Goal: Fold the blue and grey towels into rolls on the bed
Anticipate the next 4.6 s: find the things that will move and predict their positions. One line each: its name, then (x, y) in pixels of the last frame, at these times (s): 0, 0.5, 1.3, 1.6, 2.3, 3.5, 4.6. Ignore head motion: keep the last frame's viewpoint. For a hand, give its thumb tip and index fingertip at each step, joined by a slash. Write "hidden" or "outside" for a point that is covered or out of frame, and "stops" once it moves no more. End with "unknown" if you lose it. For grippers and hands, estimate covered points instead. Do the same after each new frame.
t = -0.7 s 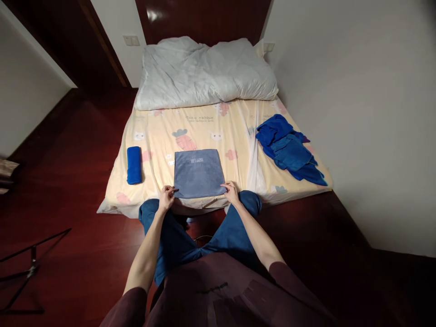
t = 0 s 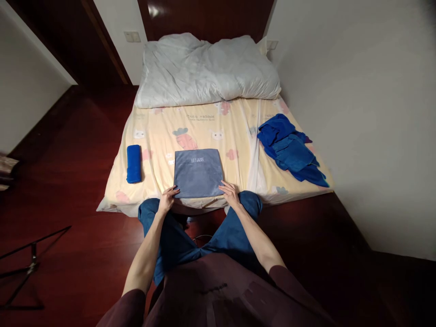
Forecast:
left hand: (172, 199)/(180, 192) (172, 199)/(179, 192) (176, 190)/(175, 192) (177, 188)/(175, 192) (183, 199)/(185, 189) (173, 202)/(182, 195) (175, 190)/(174, 189)
right hand: (226, 192)/(217, 189) (227, 193)/(220, 187) (223, 184)/(225, 190) (222, 184)/(226, 191) (219, 195)/(214, 187) (227, 196)/(217, 190) (223, 182)/(222, 181)

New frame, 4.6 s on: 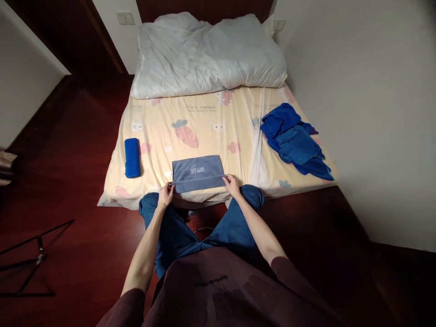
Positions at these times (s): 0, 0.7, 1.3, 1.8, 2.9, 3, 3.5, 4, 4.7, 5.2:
left hand: (174, 184)/(174, 183) (178, 194)/(185, 182) (178, 192)/(185, 184) (173, 198)/(181, 186) (176, 189)/(175, 187) (176, 188)/(174, 185) (178, 196)/(185, 184) (183, 192)/(184, 181) (177, 190)/(183, 180) (174, 194)/(180, 185)
right hand: (223, 176)/(222, 175) (220, 187)/(213, 179) (221, 185)/(213, 180) (226, 191)/(217, 183) (224, 181)/(224, 179) (224, 181)/(224, 178) (221, 188)/(216, 180) (218, 188)/(215, 178) (224, 186)/(215, 177) (226, 187)/(220, 179)

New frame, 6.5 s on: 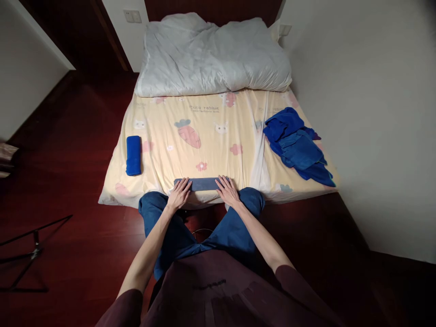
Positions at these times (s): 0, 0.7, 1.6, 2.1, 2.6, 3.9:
grey towel: (203, 184) (202, 184) (177, 164) (137, 150) (136, 156) (138, 152)
left hand: (188, 191)/(191, 181) (193, 191)/(190, 194) (166, 160)/(164, 156) (121, 142)/(122, 136) (122, 149)/(123, 145) (124, 156)/(118, 146)
right hand: (218, 190)/(215, 179) (221, 184)/(216, 176) (193, 181)/(191, 173) (144, 170)/(147, 162) (140, 172)/(144, 166) (170, 169)/(178, 149)

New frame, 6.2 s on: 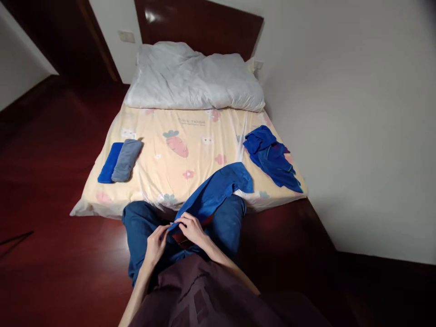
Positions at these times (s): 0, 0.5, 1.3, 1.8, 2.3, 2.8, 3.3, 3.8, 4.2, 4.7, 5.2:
blue towel with pink stain: (213, 191) (190, 206) (129, 217) (108, 237) (122, 231) (183, 154) (194, 189) (202, 152) (191, 158) (193, 173) (191, 171)
left hand: (168, 231)/(172, 227) (138, 232)/(143, 234) unknown
right hand: (179, 225)/(173, 223) (196, 196)/(192, 196) (199, 210)/(201, 211) (202, 250)/(203, 250) (217, 212)/(211, 212) (266, 147)/(260, 144) (274, 168)/(270, 167) (263, 141)/(262, 140) (248, 171)/(246, 170) (246, 190)/(242, 189) (194, 171)/(195, 165)

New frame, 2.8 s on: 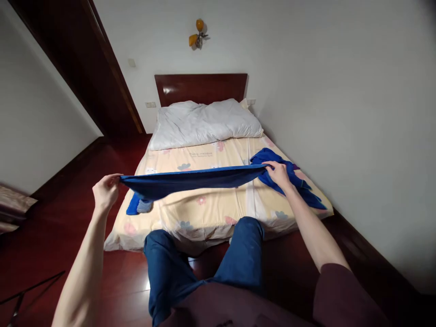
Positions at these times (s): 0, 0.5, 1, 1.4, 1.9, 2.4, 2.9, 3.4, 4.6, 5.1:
blue towel with pink stain: (194, 180) (205, 207) (210, 178) (203, 185) (206, 199) (204, 199) (203, 200) (205, 199) stops
left hand: (117, 180)/(120, 176) (134, 194)/(130, 195) (147, 169)/(149, 170) (151, 197)/(155, 198) (157, 221)/(159, 222) (193, 199)/(190, 193) (178, 189)/(171, 186) (178, 190)/(170, 185) (207, 203)/(204, 195) (183, 203)/(177, 197)
right hand: (266, 167)/(261, 165) (277, 184)/(275, 184) (262, 162)/(263, 161) (258, 190)/(256, 190) (261, 211)/(257, 211) (207, 196)/(208, 190) (234, 183)/(239, 179) (238, 182)/(244, 178) (207, 199)/(206, 191) (225, 195)/(228, 188)

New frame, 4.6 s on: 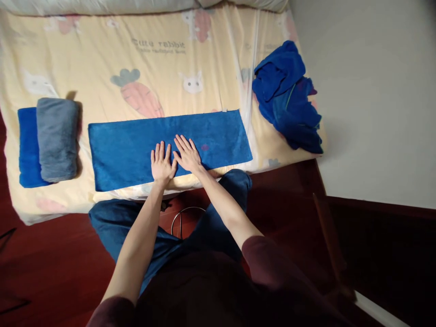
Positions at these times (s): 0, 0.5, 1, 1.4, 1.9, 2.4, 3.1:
left hand: (176, 158)/(169, 144) (133, 163)/(118, 152) (126, 164)/(111, 153) (126, 165)/(111, 154) (112, 134)/(93, 123) (137, 184)/(125, 171) (132, 235)/(134, 226)
right hand: (174, 152)/(172, 138) (204, 143)/(208, 130) (229, 140)/(235, 129) (232, 140)/(238, 130) (227, 117)/(235, 110) (212, 163)/(215, 152) (183, 191)/(185, 174)

